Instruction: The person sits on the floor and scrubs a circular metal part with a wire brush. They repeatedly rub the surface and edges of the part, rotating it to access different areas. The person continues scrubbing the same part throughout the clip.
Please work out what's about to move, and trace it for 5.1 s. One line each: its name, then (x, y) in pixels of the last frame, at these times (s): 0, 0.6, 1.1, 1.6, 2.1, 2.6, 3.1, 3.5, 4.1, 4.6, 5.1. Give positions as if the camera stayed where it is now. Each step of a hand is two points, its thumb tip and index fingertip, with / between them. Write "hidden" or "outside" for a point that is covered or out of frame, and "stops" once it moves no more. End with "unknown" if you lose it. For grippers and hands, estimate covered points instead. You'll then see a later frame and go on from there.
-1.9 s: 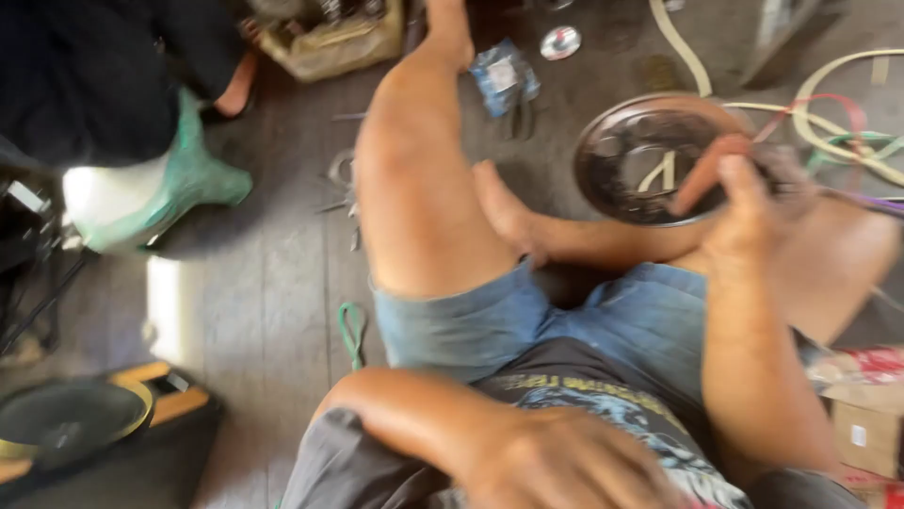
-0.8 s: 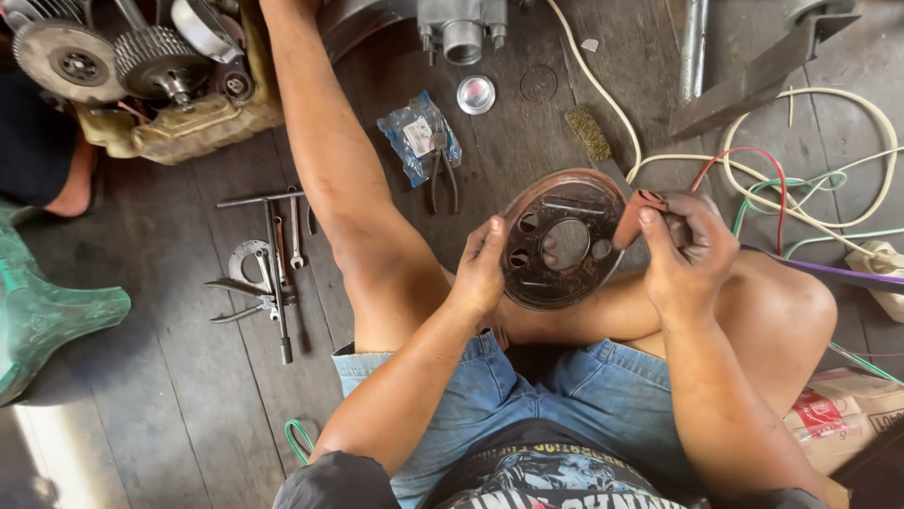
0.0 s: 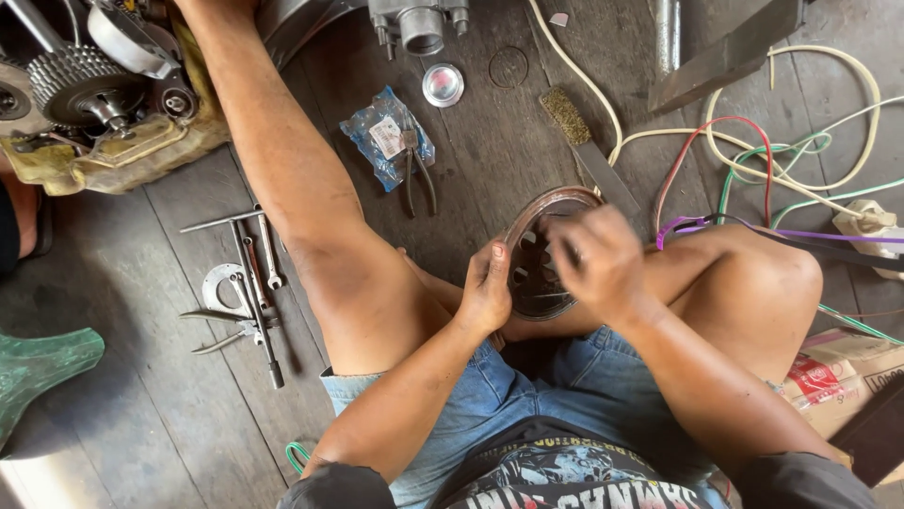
folded reddish-brown sandpaper: (585, 233) (556, 252) (580, 239) (567, 249) (571, 253) (570, 262) (573, 253) (571, 253) (571, 254) (575, 245) (558, 258)
left hand: (496, 248)/(531, 238) (508, 256)/(524, 281) (506, 257)/(519, 280) (519, 256)/(535, 270) (525, 257)/(541, 238) (523, 256)/(542, 247) (517, 254)/(538, 245) (528, 256)/(537, 250) (538, 259)/(532, 273) (524, 249)/(530, 264) (532, 250)/(545, 246)

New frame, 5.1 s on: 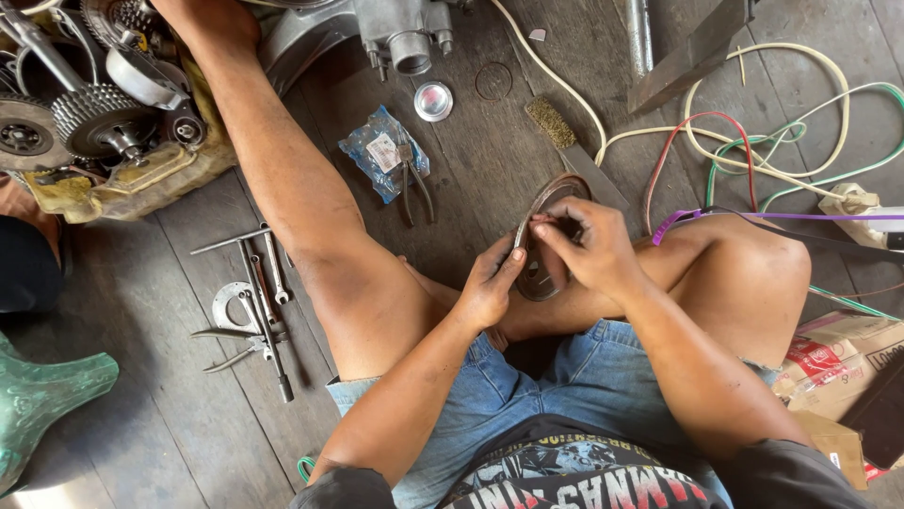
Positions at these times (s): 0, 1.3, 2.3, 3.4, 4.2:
round rusty metal plate with holes: (547, 238) (539, 250) (534, 256) (517, 249) (517, 253)
folded reddish-brown sandpaper: (551, 252) (577, 204) hidden hidden (533, 207)
left hand: (526, 245)/(538, 242) (486, 234)/(510, 257) (483, 234)/(511, 245) (469, 234)/(479, 227) (470, 230)/(483, 233)
right hand: (538, 223)/(542, 225) (565, 200)/(572, 200) (556, 210)/(561, 211) (529, 217)/(527, 217) (534, 221)/(525, 212)

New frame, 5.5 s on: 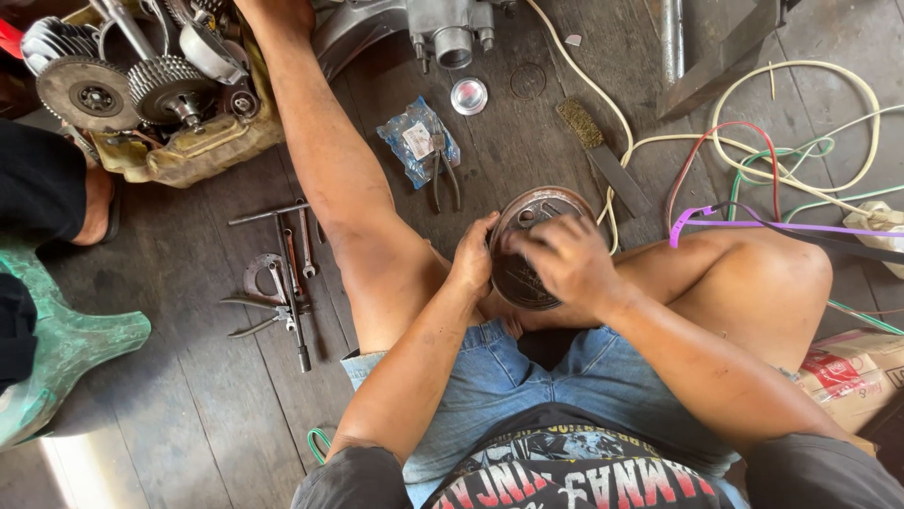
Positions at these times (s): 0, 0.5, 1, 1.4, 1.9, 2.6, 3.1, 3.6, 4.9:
round rusty metal plate with holes: (537, 247) (533, 246) (542, 243) (538, 247) (537, 255) (544, 238) (540, 271) (542, 269) (529, 268)
folded reddish-brown sandpaper: hidden (537, 206) hidden hidden hidden (509, 260) hidden hidden hidden
left hand: (498, 215)/(507, 222) (505, 219)/(517, 223) (497, 221)/(506, 219) (499, 225)/(508, 221) (501, 227)/(508, 225) (497, 220)/(507, 221) (513, 222)/(522, 225) (508, 229)/(521, 232) (526, 223)/(541, 228)
right hand: (526, 249)/(516, 249) (540, 220)/(532, 209) (526, 240)/(518, 237) (532, 236)/(524, 231) (534, 236)/(520, 230) (510, 267)/(503, 259) (521, 259)/(513, 261) (511, 272)/(505, 276) (538, 232)/(530, 226)

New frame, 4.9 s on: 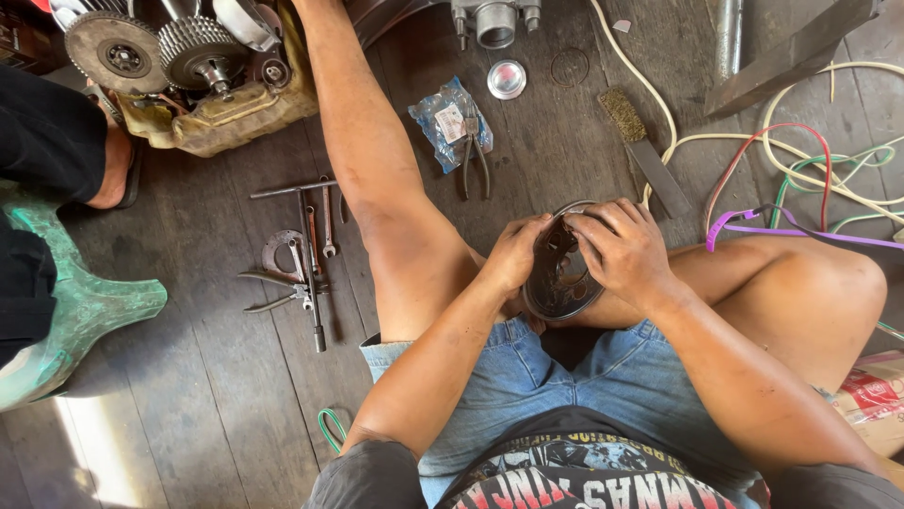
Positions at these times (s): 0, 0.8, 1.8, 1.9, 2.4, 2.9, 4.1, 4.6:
round rusty metal plate with holes: (562, 263) (571, 245) (574, 248) (575, 246) (576, 239) (578, 244) (575, 239) (573, 233)
folded reddish-brown sandpaper: hidden (568, 231) (595, 199) (597, 199) hidden hidden hidden hidden
left hand: (564, 216)/(577, 222) (547, 219)/(564, 225) (542, 223)/(563, 229) (545, 224)/(567, 231) (544, 218)/(568, 215) (538, 218)/(564, 225) (535, 214)/(547, 236) (530, 207)/(547, 227)
right hand: (575, 226)/(566, 219) (569, 230)/(565, 222) (593, 203)/(595, 205) (597, 199)/(601, 200) (554, 249)/(548, 249) (609, 195)/(617, 196) (552, 244)/(548, 251) (607, 193)/(615, 197)

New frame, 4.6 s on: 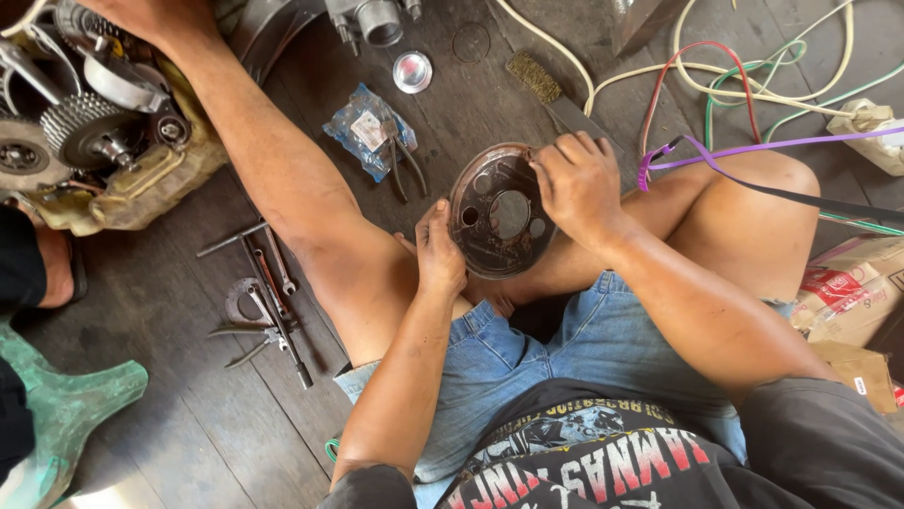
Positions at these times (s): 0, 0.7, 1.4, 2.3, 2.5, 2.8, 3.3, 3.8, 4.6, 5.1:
round rusty metal plate with holes: (506, 212) (522, 230) (510, 227) (510, 229) (504, 243) (512, 231) (512, 231) (508, 232) (509, 231) (510, 222)
folded reddish-brown sandpaper: hidden hidden (502, 190) (501, 192) (485, 227) (507, 180) (512, 178) (490, 203) (512, 175) (501, 181)
left hand: (457, 198)/(479, 213) (469, 199)/(490, 215) (446, 210)/(465, 218) (463, 190)/(498, 193) (462, 173)/(488, 191) (441, 198)/(484, 194) (449, 191)/(485, 191) (461, 176)/(484, 184) (473, 205)/(475, 194) (461, 211)/(470, 204)
right hand: (532, 162)/(541, 164) (482, 234)/(481, 232) (508, 201)/(491, 195) (516, 186)/(507, 181) (490, 219)/(484, 218) (524, 179)/(514, 176) (523, 174)/(517, 171) (509, 192)/(500, 192) (527, 176)/(526, 173) (516, 184)/(505, 176)

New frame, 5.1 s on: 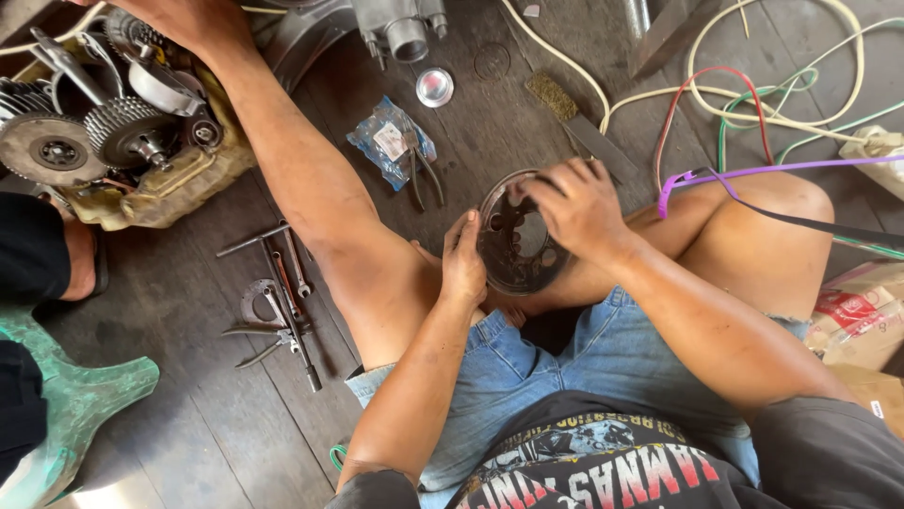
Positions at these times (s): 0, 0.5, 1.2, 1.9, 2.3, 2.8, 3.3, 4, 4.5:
round rusty metal plate with holes: (524, 233) (517, 227) (523, 233) (524, 231) (523, 237) (522, 237) (520, 237) (520, 239) (530, 253)
left hand: (476, 220)/(485, 215) (468, 214)/(469, 217) (494, 200)/(489, 202) (484, 215)/(491, 220) (479, 208)/(497, 216) (493, 202)/(510, 209) (501, 201)/(508, 204) (476, 207)/(478, 212) (485, 223)/(496, 214)
right hand: (531, 196)/(521, 188) (539, 188)/(528, 186) (533, 196)/(519, 193) (544, 183)/(532, 182) (539, 183)/(532, 185) (533, 191)/(530, 193) (526, 193)/(528, 196) (528, 191)/(534, 195) (496, 239)/(500, 236)

